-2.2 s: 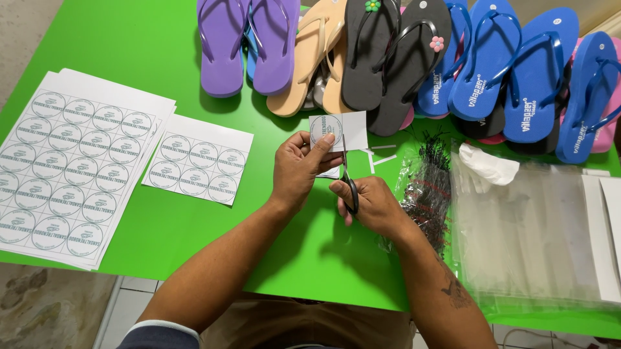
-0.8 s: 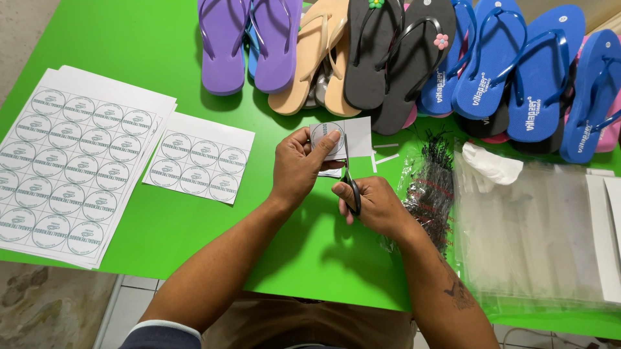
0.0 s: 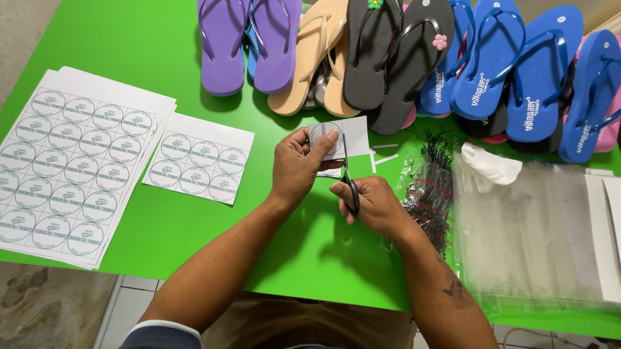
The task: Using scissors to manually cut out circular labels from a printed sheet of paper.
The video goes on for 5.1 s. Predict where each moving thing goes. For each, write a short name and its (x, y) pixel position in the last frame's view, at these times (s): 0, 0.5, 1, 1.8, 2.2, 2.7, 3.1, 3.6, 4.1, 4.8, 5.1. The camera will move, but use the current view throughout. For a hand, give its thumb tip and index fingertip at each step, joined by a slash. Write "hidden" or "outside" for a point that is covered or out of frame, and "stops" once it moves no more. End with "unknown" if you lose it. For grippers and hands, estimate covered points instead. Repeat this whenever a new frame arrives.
single paper label with round logo: (332, 139) (333, 142) (336, 145) (335, 144) (332, 147) (336, 152) stops

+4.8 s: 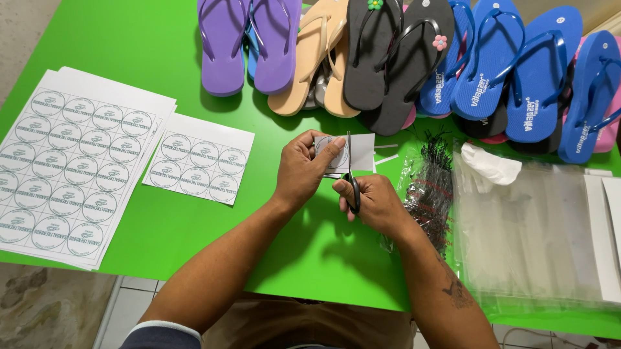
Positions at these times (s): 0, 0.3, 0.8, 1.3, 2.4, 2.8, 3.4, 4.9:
black-handled scissors: (352, 178) (352, 178) (351, 178) (359, 171) (408, 159) (369, 162) (347, 182) (349, 180)
single paper label with round logo: (337, 153) (337, 153) (336, 152) (336, 155) (353, 151) (330, 131) stops
left hand: (340, 140)/(336, 145) (340, 140)/(336, 143) (339, 140)/(334, 143) (354, 140)/(350, 143) (360, 154)/(355, 152) (336, 132)/(331, 140) stops
right hand: (334, 178)/(343, 209) (334, 179)/(343, 211) (332, 178)/(343, 211) (341, 164)/(346, 203) (364, 155)/(386, 145) (347, 163)/(343, 184) (338, 179)/(335, 209) (337, 179)/(340, 213)

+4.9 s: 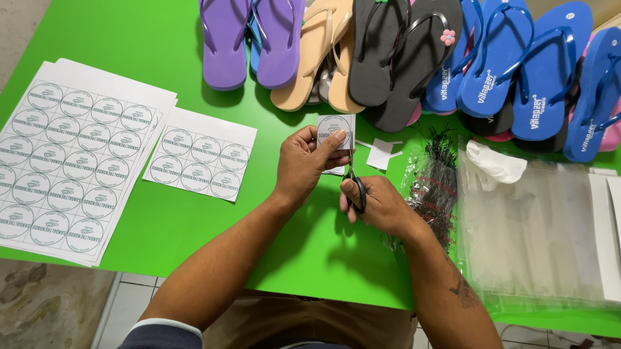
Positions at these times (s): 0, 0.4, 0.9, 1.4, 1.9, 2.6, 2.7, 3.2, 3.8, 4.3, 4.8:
single paper label with round logo: (336, 132) (336, 132) (334, 131) (333, 131) (332, 137) (337, 143) (336, 143) (336, 142) (335, 141) (336, 145) (337, 146)

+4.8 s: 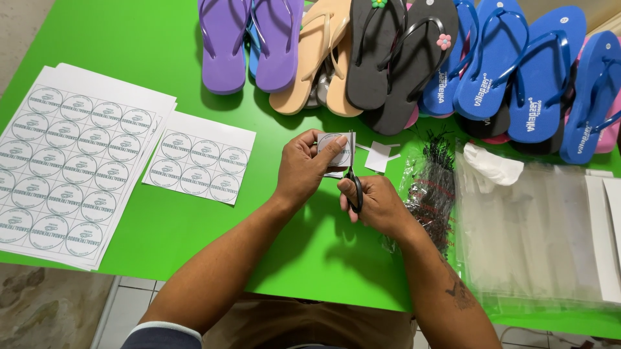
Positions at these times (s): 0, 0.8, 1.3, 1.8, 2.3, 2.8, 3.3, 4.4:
black-handled scissors: (353, 176) (353, 176) (352, 176) (352, 176) (354, 174) (375, 165) (417, 158) (397, 158)
single paper label with round logo: (335, 149) (334, 149) (334, 149) (333, 150) (334, 151) (346, 151) (364, 145) (332, 157)
left hand: (345, 139)/(339, 145) (345, 137)/(340, 142) (346, 136)/(341, 142) (345, 137)/(340, 142) (342, 139)/(339, 143) (349, 144)/(346, 144) (357, 153)/(356, 155) (331, 156)/(318, 155)
right hand: (339, 175)/(343, 209) (337, 176)/(344, 210) (336, 175)/(344, 210) (334, 175)/(345, 210) (334, 174)/(345, 210) (356, 157)/(357, 196) (374, 150)/(379, 152) (360, 151)/(365, 152)

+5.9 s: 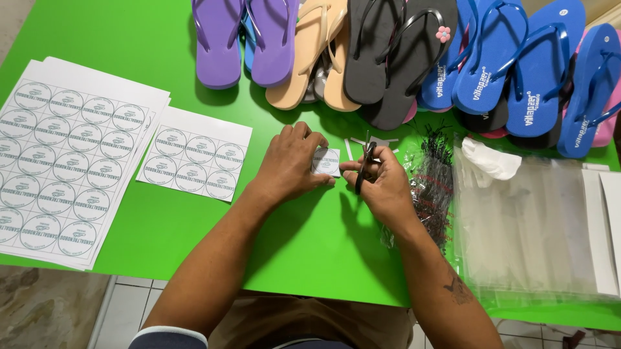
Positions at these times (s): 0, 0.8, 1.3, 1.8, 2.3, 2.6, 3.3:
black-handled scissors: (366, 161) (370, 159) (363, 159) (362, 162) (366, 158) (364, 158) (353, 179)
single paper label with round logo: (325, 161) (320, 155) (313, 152) (309, 150) stops
small sheet of six round labels: (195, 153) (195, 153) (195, 153) (195, 153) (195, 153) (192, 153) (253, 193)
left hand: (330, 181)/(322, 145) (326, 175)/(320, 136) (317, 167)/(313, 134) (320, 155)/(305, 127) (272, 107)/(258, 114) (245, 103)/(224, 115) (321, 154)/(320, 127)
right hand: (341, 174)/(358, 161) (337, 175)/(356, 158) (329, 183)/(343, 159) (328, 183)/(343, 161) (329, 175)/(346, 160) (328, 174)/(345, 160) (316, 203)/(338, 173)

